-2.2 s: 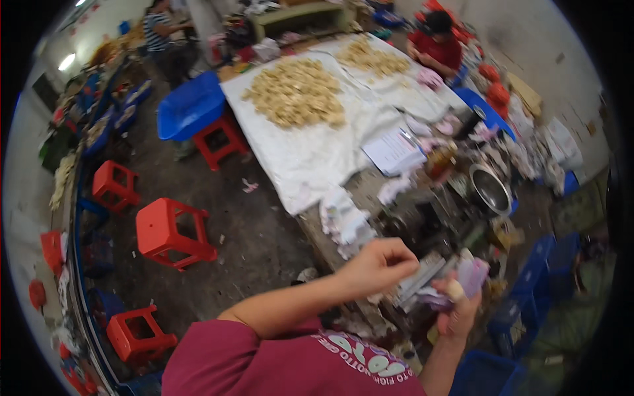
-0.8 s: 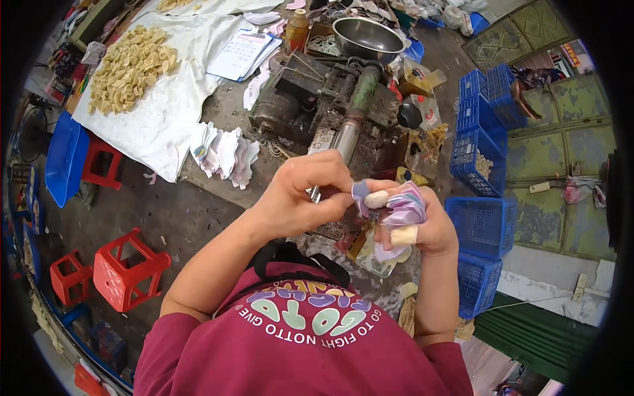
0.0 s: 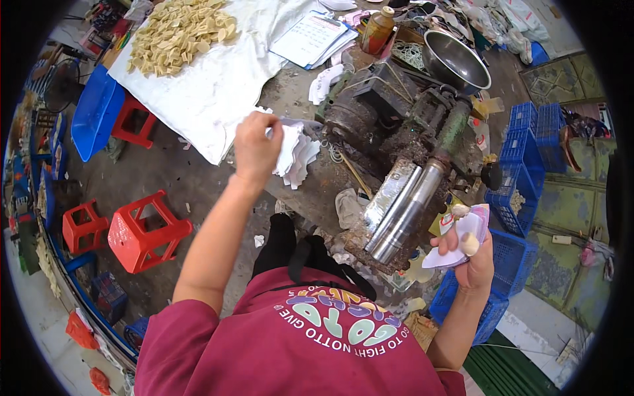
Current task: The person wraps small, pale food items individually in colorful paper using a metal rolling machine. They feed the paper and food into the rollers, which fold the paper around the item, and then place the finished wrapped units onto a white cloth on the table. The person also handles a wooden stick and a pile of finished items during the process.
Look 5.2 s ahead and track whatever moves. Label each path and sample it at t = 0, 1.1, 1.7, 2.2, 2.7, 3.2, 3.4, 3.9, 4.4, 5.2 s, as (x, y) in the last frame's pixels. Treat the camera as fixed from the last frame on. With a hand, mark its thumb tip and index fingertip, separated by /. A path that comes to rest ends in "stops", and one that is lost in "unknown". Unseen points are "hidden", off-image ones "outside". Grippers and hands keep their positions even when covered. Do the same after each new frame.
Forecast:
bundle of pastel curved cutouts: (466, 234) (474, 263) (453, 224) (462, 219) (447, 229) (474, 260) (465, 248) (455, 223) (456, 221) (479, 248)
pink curved cutout: hidden (417, 233) (386, 197) (274, 148) hidden hidden hidden hidden hidden hidden
yellow-green iridescent cutout: hidden hidden hidden hidden hidden (423, 229) (438, 227) (375, 189) (272, 146) hidden
left hand: (279, 124)/(278, 123) (418, 232)/(412, 236) (375, 185)/(374, 180) (272, 155)/(273, 149) (431, 235)/(427, 235) (417, 229)/(417, 235) (406, 216)/(410, 203) (353, 171)/(350, 171) (278, 165)/(282, 160) (412, 211)/(412, 213)
right hand: (465, 236)/(454, 212) (460, 281)/(457, 240) (437, 235)/(434, 211) (461, 235)/(447, 204) (420, 261)/(427, 204) (465, 278)/(456, 230) (454, 266)/(446, 231) (442, 233)/(438, 206) (452, 238)/(443, 202) (471, 257)/(466, 221)

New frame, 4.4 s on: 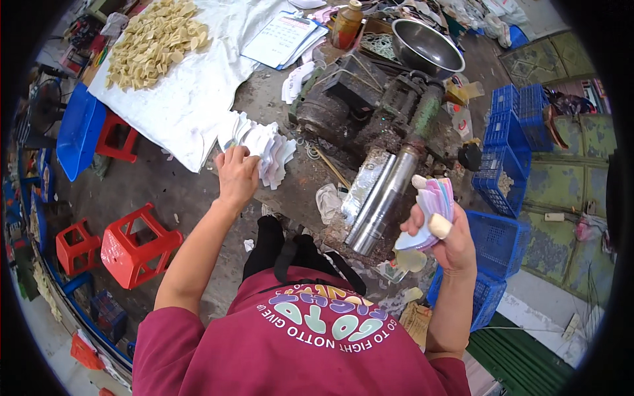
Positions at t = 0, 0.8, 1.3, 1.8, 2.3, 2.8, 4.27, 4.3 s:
bundle of pastel curved cutouts: (435, 206) (462, 231) (420, 217) (435, 211) (410, 208) (456, 218) (413, 205) (412, 206)
blue-green iridescent cutout: hidden (389, 208) (379, 199) (236, 136) hidden hidden hidden hidden
pink curved cutout: hidden hidden hidden hidden (392, 205) (403, 227) hidden hidden
left hand: (255, 167)/(258, 161) (385, 200)/(386, 201) (358, 192)/(364, 180) (244, 142)/(244, 137) (384, 213)/(384, 207) (387, 210)/(390, 212) (339, 196)/(339, 190) (364, 210)/(361, 204)
right hand: (431, 223)/(420, 188) (455, 241)/(446, 205) (409, 235)/(402, 213) (425, 222)/(415, 196) (387, 236)/(394, 182) (445, 228)/(439, 194) (393, 231)/(398, 183) (390, 234)/(396, 182)

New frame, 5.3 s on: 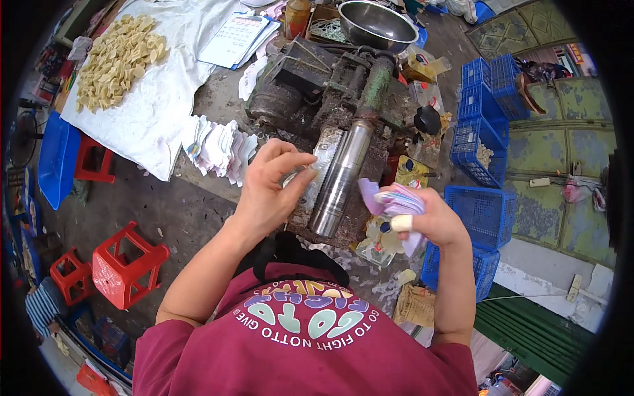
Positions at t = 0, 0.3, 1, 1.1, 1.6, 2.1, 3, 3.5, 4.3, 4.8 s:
bundle of pastel curved cutouts: (402, 205) (384, 191) (396, 229) (384, 237) (377, 216) (357, 197) (385, 193) (396, 181) (365, 192) (415, 220)
lavender curved cutout: (371, 195) (319, 170) (296, 163) (229, 132) hidden hidden hidden hidden hidden hidden
pink curved cutout: hidden hidden hidden hidden hidden (341, 203) (341, 181) (217, 141) hidden hidden
left hand: (312, 176)/(312, 160) (312, 172)/(310, 164) (270, 150)/(272, 151) (213, 123)/(211, 125) (211, 177)/(214, 167) (334, 209)/(337, 214) (317, 174)/(319, 163) (211, 146)/(208, 146) (346, 202)/(348, 206) (345, 186)/(344, 191)
right hand: (397, 226)/(383, 199) (369, 207)/(362, 187) (378, 234)/(381, 207) (364, 249)/(366, 221) (359, 234)/(358, 200) (336, 249)/(325, 173) (373, 208)/(364, 189) (391, 191)/(377, 170) (338, 238)/(332, 171) (409, 235)/(389, 196)

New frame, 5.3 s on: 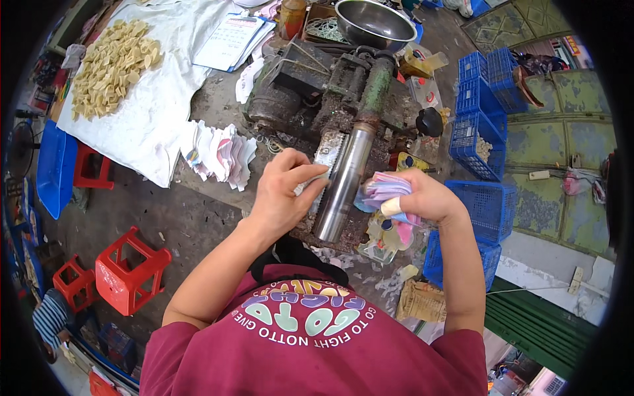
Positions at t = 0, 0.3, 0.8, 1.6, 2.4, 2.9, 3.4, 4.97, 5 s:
bundle of pastel curved cutouts: (389, 194) (413, 181) (405, 186) (364, 176) (366, 199) (443, 185) (400, 196) (443, 179) (448, 183)
blue-purple iridescent cutout: (361, 201) (315, 180) hidden hidden hidden hidden hidden hidden hidden
lavender curved cutout: hidden hidden hidden hidden (337, 191) (336, 184) (367, 196) hidden hidden
left hand: (317, 180)/(321, 168) (297, 163)/(292, 160) (206, 167)/(207, 143) (322, 183)/(348, 151) (339, 214)/(340, 216) (319, 179)/(322, 186) (313, 181)/(315, 170) (323, 179)/(328, 185) (320, 175)/(325, 180)
right hand: (386, 211)/(371, 194) (411, 190)/(392, 167) (398, 207)/(383, 167) (393, 264)/(352, 200) (327, 242)/(328, 186) (421, 193)/(412, 157) (391, 223)/(379, 201) (412, 195)/(399, 164) (430, 194)/(416, 161)

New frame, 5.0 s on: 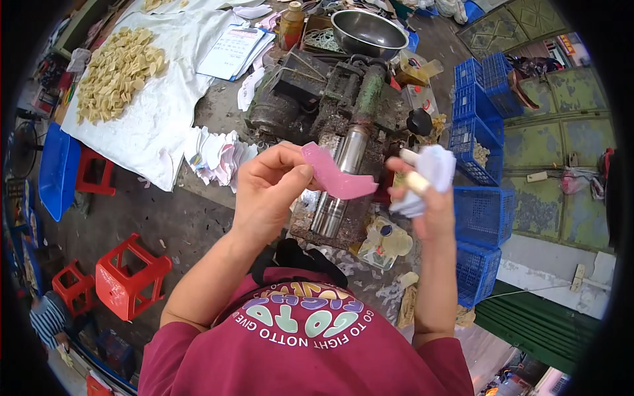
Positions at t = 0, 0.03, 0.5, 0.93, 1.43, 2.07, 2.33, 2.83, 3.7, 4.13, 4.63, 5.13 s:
bundle of pastel curved cutouts: (433, 174) (438, 178) (393, 194) (407, 178) (387, 173) (427, 175) (413, 201) (391, 184) (353, 187) (370, 207) (424, 209) (392, 185)
pink curved cutout: (337, 179) (333, 179) (363, 200) (255, 146) hidden hidden hidden hidden hidden hidden hidden hidden
yellow-green iridescent cutout: hidden hidden hidden hidden hidden (333, 183) (364, 194) (314, 176) hidden hidden hidden hidden
blue-green iridescent cutout: hidden hidden hidden hidden hidden hidden hidden hidden (336, 191) (353, 220) (375, 201) (317, 180)
left hand: (319, 175)/(324, 180) (316, 171)/(321, 176) (315, 184)/(318, 171) (230, 136)/(230, 137) (189, 165)/(188, 146) (318, 173)/(317, 179) (338, 190)/(337, 177) (298, 160)/(291, 163) (325, 197)/(330, 199) (344, 222)/(345, 228) (351, 208)/(354, 196) (301, 172)/(301, 168)
right hand: (403, 190)/(390, 162) (421, 189)/(408, 159) (385, 214)/(377, 203) (400, 187)/(384, 172) (371, 199)/(366, 163) (405, 188)/(392, 165) (399, 224)/(378, 189) (378, 198)/(370, 185) (328, 219)/(333, 174) (350, 246)/(332, 194) (406, 231)/(383, 196) (378, 198)/(369, 185)

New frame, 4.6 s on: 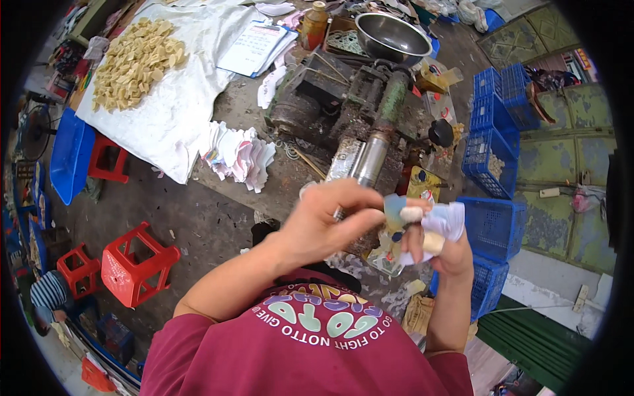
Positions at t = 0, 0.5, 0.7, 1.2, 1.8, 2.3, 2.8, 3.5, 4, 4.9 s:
bundle of pastel curved cutouts: (443, 223) (412, 195) (422, 196) (387, 195) (452, 196) (401, 187) (420, 183) (382, 191) (431, 197) (415, 182)
blue-green iridescent cutout: (395, 211) (338, 184) (230, 127) hidden hidden hidden hidden hidden hidden hidden
pink curved cutout: hidden hidden hidden hidden (364, 203) (378, 202) (218, 123) hidden hidden hidden
lavender curved cutout: hidden hidden hidden hidden hidden hidden hidden (366, 188) (389, 206) (200, 141)
left hand: (371, 216)/(375, 204) (322, 175)/(321, 171) (208, 125)/(208, 122) (263, 164)/(261, 157) (346, 188)/(351, 196) (333, 184)/(335, 173) (199, 125)/(198, 125) (366, 197)/(364, 203) (366, 208)/(367, 200) (195, 144)/(195, 144)
right hand: (423, 243)/(403, 206) (397, 207)/(389, 193) (412, 203)/(399, 191) (366, 227)/(365, 194) (431, 200)/(428, 176) (386, 197)/(391, 184) (401, 186)/(400, 173) (350, 215)/(361, 164) (402, 211)/(408, 182) (401, 182)/(395, 178)

